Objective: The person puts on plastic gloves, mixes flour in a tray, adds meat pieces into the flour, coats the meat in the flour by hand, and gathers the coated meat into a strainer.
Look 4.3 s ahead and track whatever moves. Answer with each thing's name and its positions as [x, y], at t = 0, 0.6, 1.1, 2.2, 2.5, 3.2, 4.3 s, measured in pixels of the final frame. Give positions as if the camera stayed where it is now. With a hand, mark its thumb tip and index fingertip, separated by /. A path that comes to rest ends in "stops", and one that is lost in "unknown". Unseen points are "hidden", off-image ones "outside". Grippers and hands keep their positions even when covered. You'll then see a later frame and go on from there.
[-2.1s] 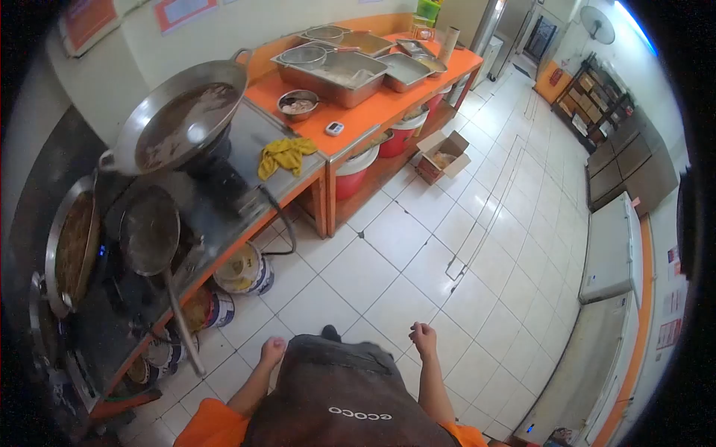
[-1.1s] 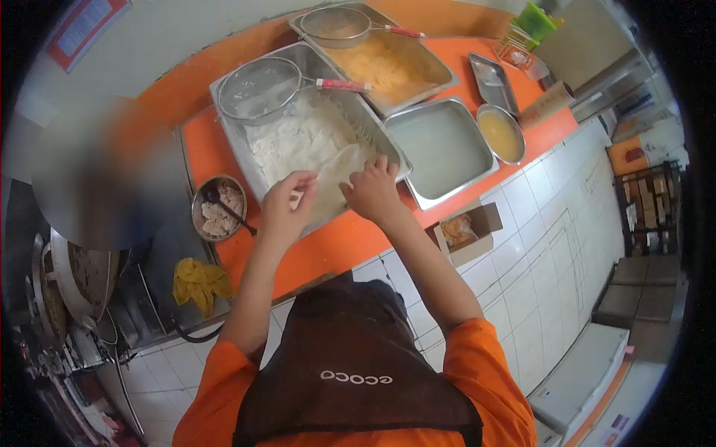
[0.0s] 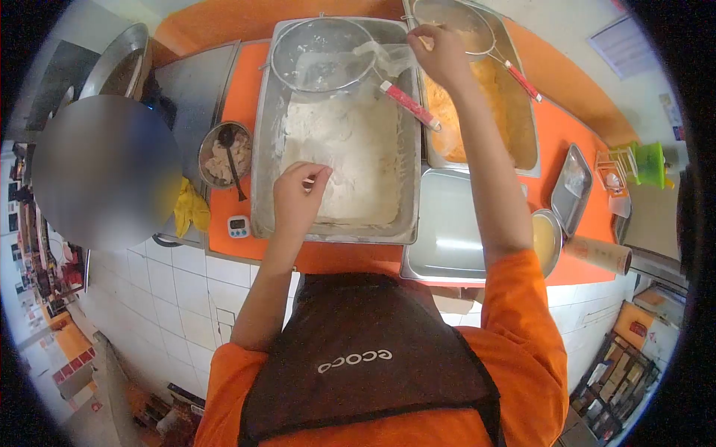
left hand: [328, 171]/[325, 169] [343, 179]/[332, 161] [337, 171]/[335, 167] [345, 188]/[343, 182] [351, 208]/[347, 201] [359, 218]/[358, 213] [259, 225]/[243, 204]
right hand: [408, 37]/[413, 33] [363, 173]/[363, 164] [391, 162]/[388, 158] [347, 187]/[343, 184] [340, 184]/[346, 164] [349, 129]/[348, 127] [325, 87]/[327, 85]

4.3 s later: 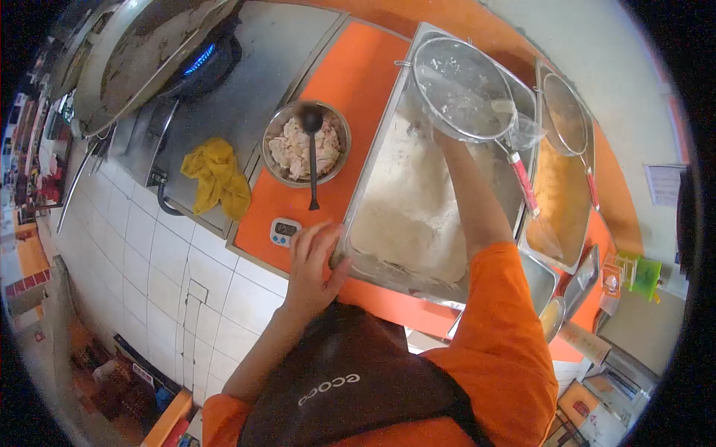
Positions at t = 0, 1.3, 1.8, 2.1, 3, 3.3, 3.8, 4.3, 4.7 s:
left hand: [348, 261]/[336, 228] [351, 262]/[330, 221] [341, 263]/[320, 227] [340, 261]/[328, 226] [342, 263]/[327, 227] [341, 262]/[324, 227] [343, 262]/[327, 222] [342, 261]/[322, 221] [343, 262]/[322, 219]
right hand: [427, 111]/[427, 108] [375, 233]/[368, 226] [482, 98]/[473, 81] [466, 142]/[455, 119] [387, 177]/[379, 164] [443, 174]/[438, 164] [393, 239]/[388, 221] [410, 236]/[399, 198] [475, 88]/[471, 72]

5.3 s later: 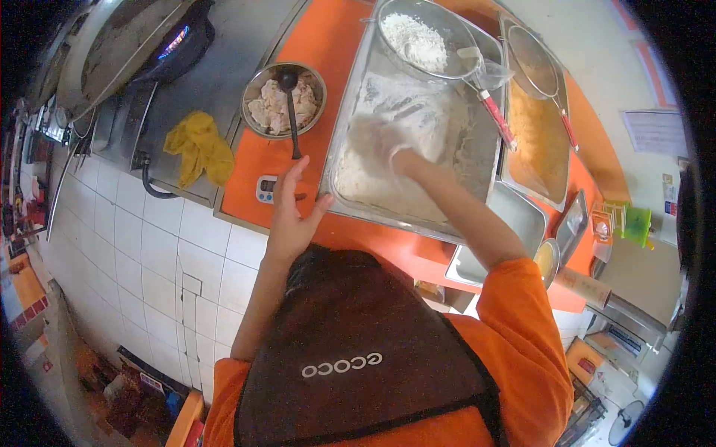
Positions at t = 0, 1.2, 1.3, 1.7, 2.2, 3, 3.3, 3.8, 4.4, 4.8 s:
right hand: [371, 151]/[367, 144] [443, 23]/[443, 18] [435, 50]/[424, 38] [395, 183]/[388, 178] [400, 109]/[404, 98] [363, 111]/[362, 98] [399, 160]/[388, 159] [370, 172]/[358, 170] [382, 149]/[363, 140] [457, 19]/[437, 21]

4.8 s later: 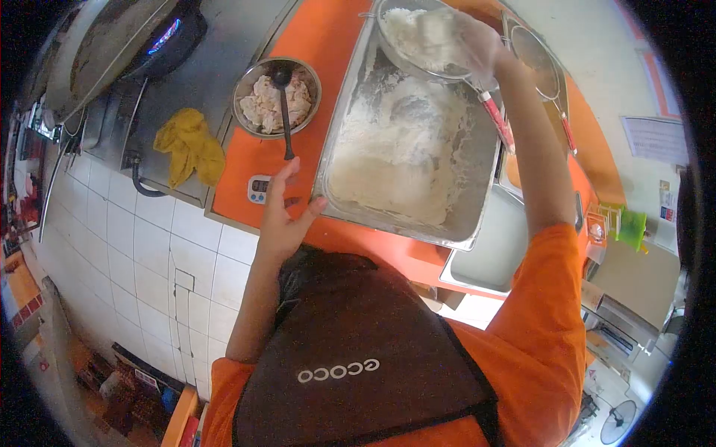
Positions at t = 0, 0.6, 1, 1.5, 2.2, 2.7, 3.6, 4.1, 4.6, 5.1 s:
right hand: [462, 17]/[440, 18] [383, 185]/[375, 168] [417, 204]/[408, 189] [410, 187]/[400, 172] [353, 152]/[341, 152] [448, 38]/[442, 19] [395, 124]/[392, 111] [352, 176]/[337, 164] [345, 180]/[336, 172] [374, 168]/[356, 155]

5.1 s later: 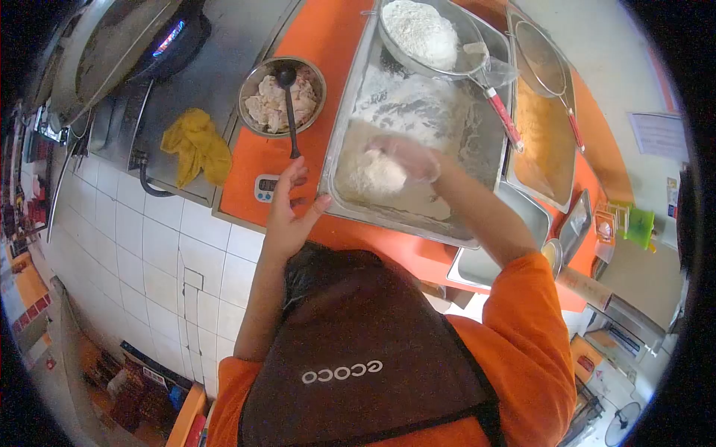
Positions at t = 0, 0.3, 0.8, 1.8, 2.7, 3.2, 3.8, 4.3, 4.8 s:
right hand: [380, 166]/[362, 153] [444, 42]/[429, 30] [386, 143]/[374, 130] [339, 170]/[333, 169] [408, 96]/[404, 85] [412, 69]/[415, 59] [384, 151]/[376, 138] [331, 181]/[330, 172] [371, 154]/[358, 156]

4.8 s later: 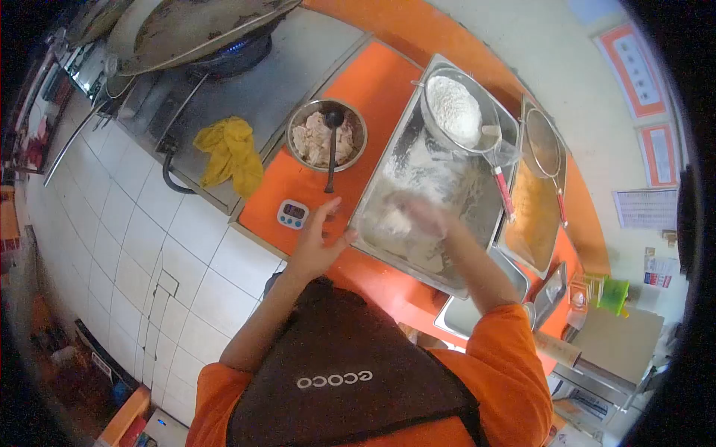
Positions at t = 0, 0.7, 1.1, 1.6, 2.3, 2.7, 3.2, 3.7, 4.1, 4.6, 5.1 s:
wire sieve with red handle: [462, 110] [462, 110] [462, 115] [488, 156] [505, 156] [487, 179] [494, 181] [494, 172] [479, 172] [475, 165] [484, 170]
clear plastic glove: [501, 150] [501, 150] [501, 150] [501, 150] [433, 250] [377, 238] [370, 233] [365, 233] [367, 237] stops
left hand: [354, 235]/[338, 200] [355, 236]/[339, 201] [355, 234]/[340, 200] [429, 260]/[429, 224] [436, 249]/[441, 237] [388, 241]/[392, 227] [374, 248]/[374, 232] [373, 249]/[370, 240] stops
right hand: [396, 204]/[382, 204] [505, 136]/[506, 126] [479, 182]/[475, 177] [495, 243]/[488, 229] [515, 259]/[511, 243] [483, 262]/[478, 255] [492, 246]/[483, 251] [490, 243]/[481, 245] [477, 239]/[466, 238] [472, 240]/[463, 241] [482, 240]/[474, 239]

